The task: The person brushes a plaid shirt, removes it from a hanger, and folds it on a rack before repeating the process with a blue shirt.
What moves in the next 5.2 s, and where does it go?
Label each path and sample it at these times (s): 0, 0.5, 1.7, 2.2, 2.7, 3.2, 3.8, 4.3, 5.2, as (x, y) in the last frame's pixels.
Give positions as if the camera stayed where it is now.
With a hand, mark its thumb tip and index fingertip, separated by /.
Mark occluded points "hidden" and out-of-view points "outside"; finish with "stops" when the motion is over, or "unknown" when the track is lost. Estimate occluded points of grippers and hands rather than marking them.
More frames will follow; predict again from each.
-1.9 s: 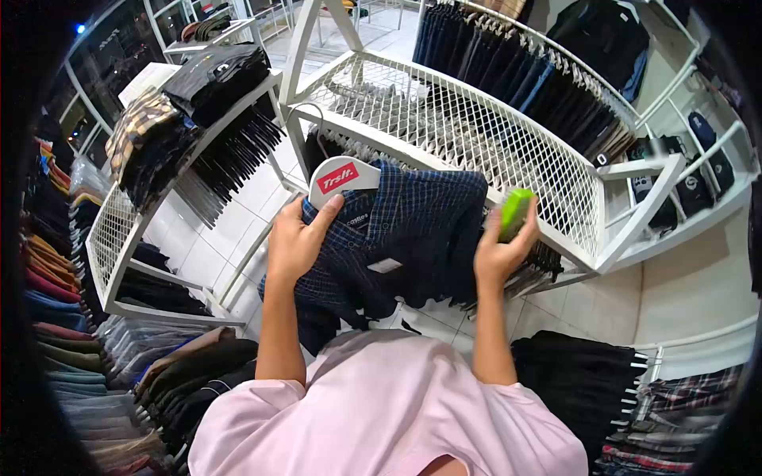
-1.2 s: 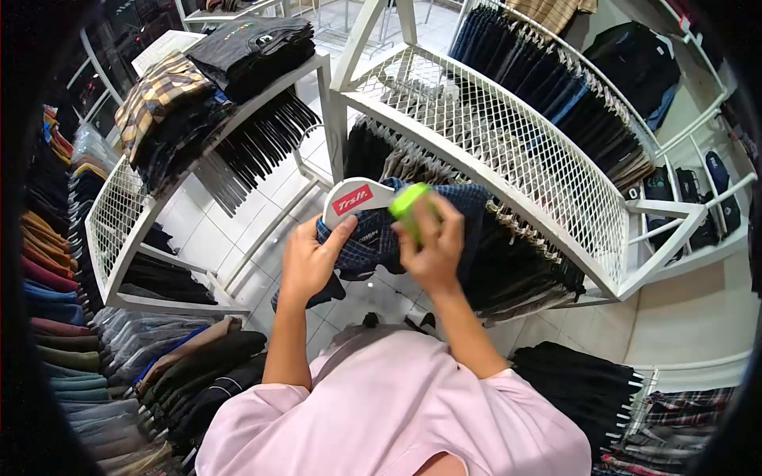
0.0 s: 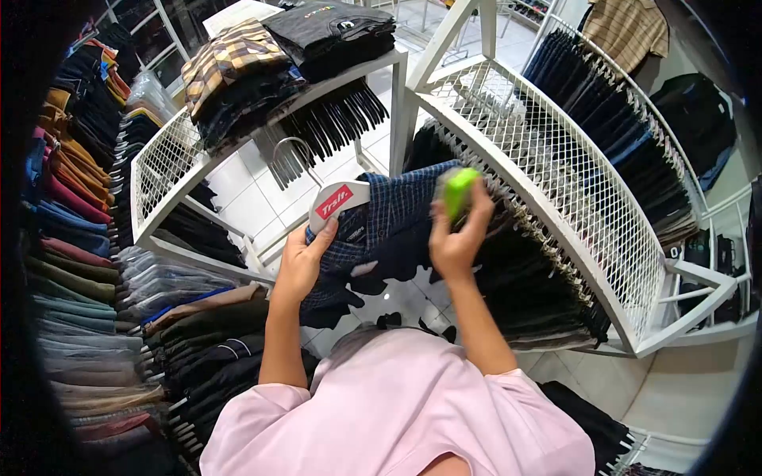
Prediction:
blue plaid shirt: (383, 232) (361, 232) (370, 192) (361, 201) (357, 219) (359, 243) (392, 263) (391, 297) (384, 243)
white hanger with red label: (336, 201) (335, 194) (330, 135) (337, 138) (343, 138) (359, 174) (361, 193) (370, 169) (352, 190)
green clothes brush: (457, 190) (401, 212) (361, 258) (381, 212) (374, 191) (423, 158) (441, 227) (406, 244) (476, 154)
left hand: (333, 219)/(339, 232) (347, 227)/(346, 212) (336, 148)/(341, 154) (339, 150)/(349, 159) (345, 152)/(352, 160) (365, 177)/(357, 170) (371, 217)/(356, 188) (385, 178)/(376, 173) (345, 191)/(359, 212)
right hand: (437, 203)/(477, 178) (392, 231)/(414, 191) (369, 278)/(362, 240) (376, 231)/(388, 196) (368, 216)/(387, 176) (407, 172)/(448, 130) (431, 281)/(415, 224) (381, 263)/(405, 211) (468, 152)/(491, 140)

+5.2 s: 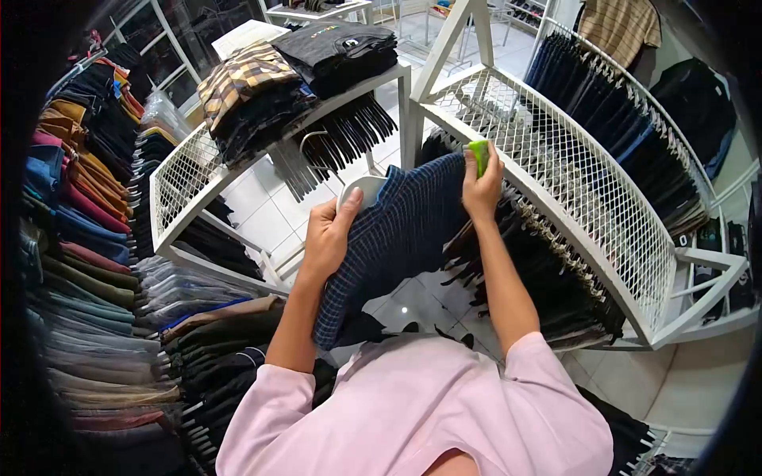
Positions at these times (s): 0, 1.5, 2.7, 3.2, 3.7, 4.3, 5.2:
blue plaid shirt: (393, 238) (408, 206) (389, 216) (363, 239) (354, 253) (478, 251) (606, 272)
white hanger with red label: (362, 190) (379, 133) (350, 161) (350, 176) (335, 189) (483, 167) (633, 208)
green clothes brush: (477, 156) (350, 304) (473, 149) (393, 183) (374, 190) (591, 226) (647, 278)
left hand: (355, 191)/(369, 211) (370, 127)/(386, 153) (339, 164)/(360, 175) (340, 179)/(357, 189) (323, 190)/(338, 204) (481, 196)/(459, 136) (612, 259)/(620, 177)
right hand: (469, 154)/(491, 142) (357, 321)/(342, 289) (455, 152)/(490, 131) (379, 201)/(407, 155) (365, 203)/(392, 152) (585, 233)/(606, 220) (629, 275)/(648, 259)

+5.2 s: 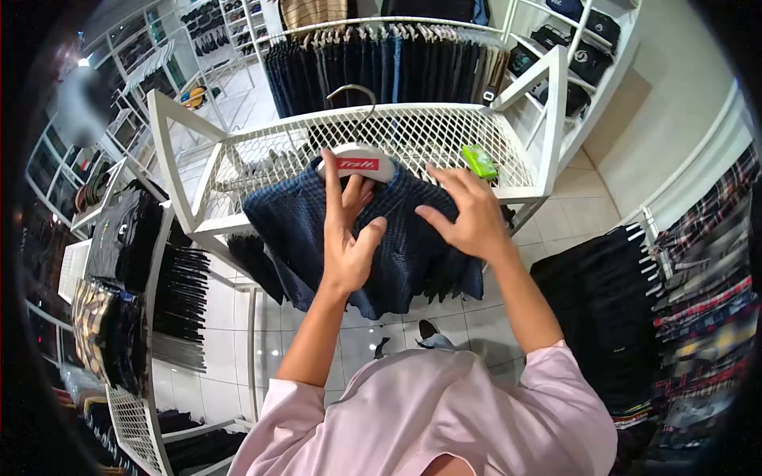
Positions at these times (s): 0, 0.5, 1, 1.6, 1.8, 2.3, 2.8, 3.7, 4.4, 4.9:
blue plaid shirt: (387, 238) (340, 224) (316, 105) (346, 156) (345, 156) (344, 155) (345, 164) (341, 158) (341, 156) (332, 156)
white hanger with red label: (357, 163) (340, 109) (319, 1) (341, 76) (344, 78) (343, 89) (344, 94) (365, 97) hidden hidden
left hand: (380, 225)/(325, 153) (272, 187)/(241, 183) (249, 36)/(215, 59) (310, 92)/(293, 105) (311, 92)/(295, 106) (301, 96)/(297, 104) (299, 97)/(298, 105) (298, 92)/(299, 99) (297, 107)/(289, 106) (321, 166)/(309, 162)
right hand: (425, 204)/(432, 171) (419, 152)/(437, 131) (392, 17)/(422, 25) (358, 81)/(371, 75) (346, 85)/(350, 67) (345, 94)/(343, 85) (339, 95)/(345, 91) (337, 97)/(335, 97) (378, 94)/(389, 90) (378, 100)/(385, 100)

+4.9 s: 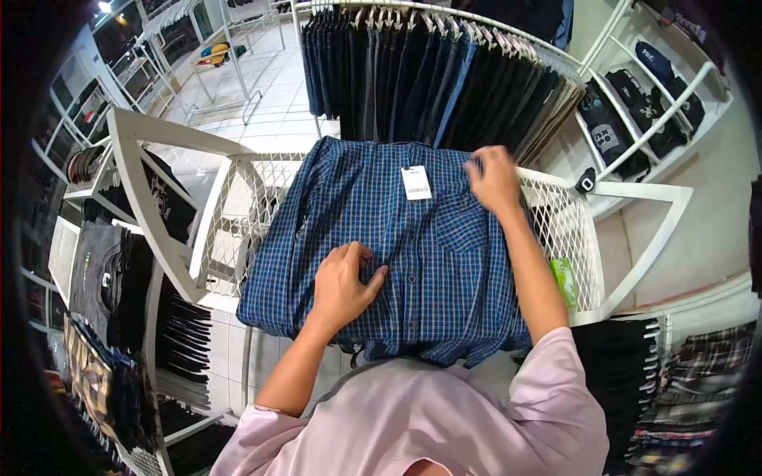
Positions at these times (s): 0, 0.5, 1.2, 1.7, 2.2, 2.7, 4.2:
blue plaid shirt: (395, 244) (402, 252) (396, 305) (400, 350) (401, 346) (408, 315) (426, 335)
left hand: (383, 269)/(365, 257) (404, 276)/(372, 282) (390, 374)/(363, 372) (366, 436)/(365, 444) (336, 350)/(317, 316) (387, 321)/(370, 300) (397, 397)/(396, 381)
right hand: (468, 162)/(474, 162) (434, 186)/(446, 196) (450, 358)/(454, 351) (428, 370)/(448, 354) (518, 340)/(511, 327) (483, 287)/(512, 256) (494, 434)/(492, 403)

